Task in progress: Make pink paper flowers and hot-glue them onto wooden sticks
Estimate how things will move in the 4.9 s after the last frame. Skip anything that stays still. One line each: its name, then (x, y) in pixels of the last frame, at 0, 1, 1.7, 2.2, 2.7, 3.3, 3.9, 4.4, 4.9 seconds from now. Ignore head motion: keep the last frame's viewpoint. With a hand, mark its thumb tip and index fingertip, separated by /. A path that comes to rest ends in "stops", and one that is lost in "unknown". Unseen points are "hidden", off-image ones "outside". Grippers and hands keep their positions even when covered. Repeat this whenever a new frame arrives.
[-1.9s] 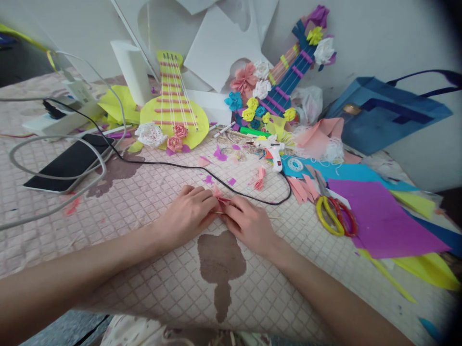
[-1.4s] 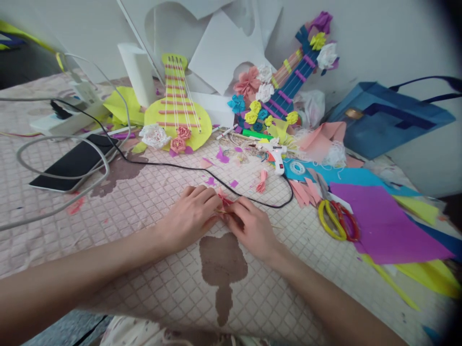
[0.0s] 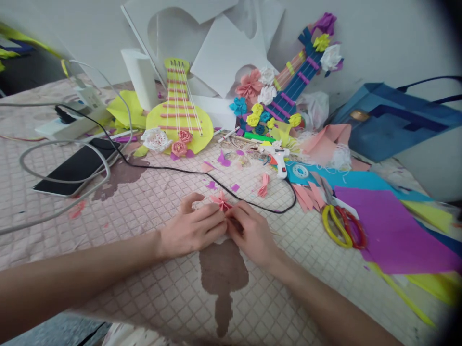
pink folded paper flower: (222, 204) (219, 210) (220, 209) (218, 211) (218, 214) (218, 213) (217, 213) (216, 216) (216, 218)
left hand: (217, 222)/(222, 229) (218, 222)/(214, 221) (217, 224)/(216, 226) (213, 225)/(219, 226) (215, 225)/(218, 222) (214, 225)/(217, 224) (215, 224)/(215, 222) (213, 224)/(213, 222) (209, 223)/(209, 222)
right hand: (228, 221)/(226, 225) (227, 226)/(222, 225) (224, 226)/(220, 224) (222, 228)/(218, 224) (223, 226)/(219, 229) stops

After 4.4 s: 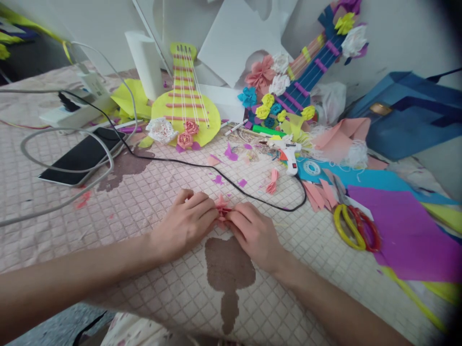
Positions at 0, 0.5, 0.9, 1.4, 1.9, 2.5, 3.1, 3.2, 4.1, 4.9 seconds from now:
wooden stick: hidden hidden hidden hidden hidden (226, 222) (261, 230) (271, 231) (316, 220) (325, 212)
left hand: (219, 219)/(219, 217) (215, 219)/(215, 217) (216, 217)/(214, 218) (216, 217)/(211, 220) (218, 218)/(215, 218) (218, 218)/(211, 223) stops
right hand: (228, 219)/(227, 223) (229, 219)/(226, 221) (229, 219)/(225, 217) (227, 217)/(224, 218) (226, 219)/(224, 221) (231, 221)/(227, 218) (279, 238)/(272, 239) (294, 241)/(288, 239) (299, 187)/(308, 194) (321, 209)/(321, 208)

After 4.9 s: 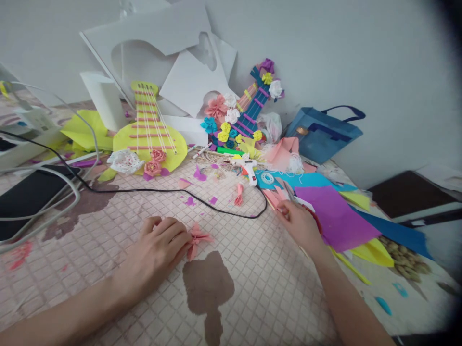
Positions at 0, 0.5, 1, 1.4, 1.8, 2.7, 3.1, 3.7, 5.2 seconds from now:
wooden stick: (280, 213) (273, 213) (264, 213) stops
white hot glue gun: (248, 168) (246, 166) (253, 182) (240, 231) (232, 235) (229, 235) (231, 236) (238, 233) hidden
left hand: (190, 243)/(188, 247) (191, 242)/(189, 247) (188, 243)/(190, 247) (189, 245)/(191, 247) (189, 244)/(192, 245) (189, 246)/(191, 247) (190, 246)/(194, 246) (191, 246)/(192, 248) (193, 239)/(194, 233)
right hand: (278, 211)/(278, 211) (247, 175)/(251, 174) (257, 197)/(258, 198) (247, 251)/(241, 246) (239, 256)/(235, 251) (238, 256)/(223, 242) (238, 255)/(233, 250) (245, 253)/(240, 247) unknown

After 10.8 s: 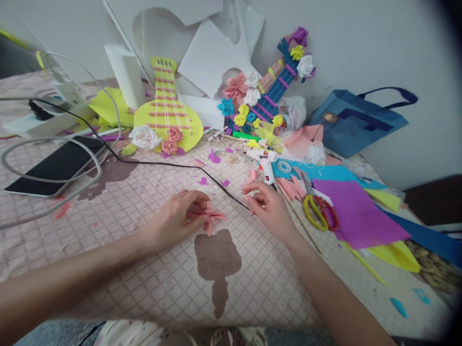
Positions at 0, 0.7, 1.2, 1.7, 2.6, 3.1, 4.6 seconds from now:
wooden stick: (300, 221) (300, 221) (300, 221) (301, 198) (235, 212) (233, 216) (237, 210)
left hand: (205, 215)/(207, 204) (196, 193)/(197, 186) (202, 184)/(199, 185) (192, 200)/(192, 202) (190, 212)/(189, 217) (192, 219)/(189, 221) (193, 202)/(193, 204)
right hand: (247, 199)/(246, 193) (256, 194)/(256, 196) (291, 196)/(296, 200) (299, 204)/(303, 206) (236, 218)/(230, 220) (227, 219)/(225, 222) (234, 213)/(235, 219)

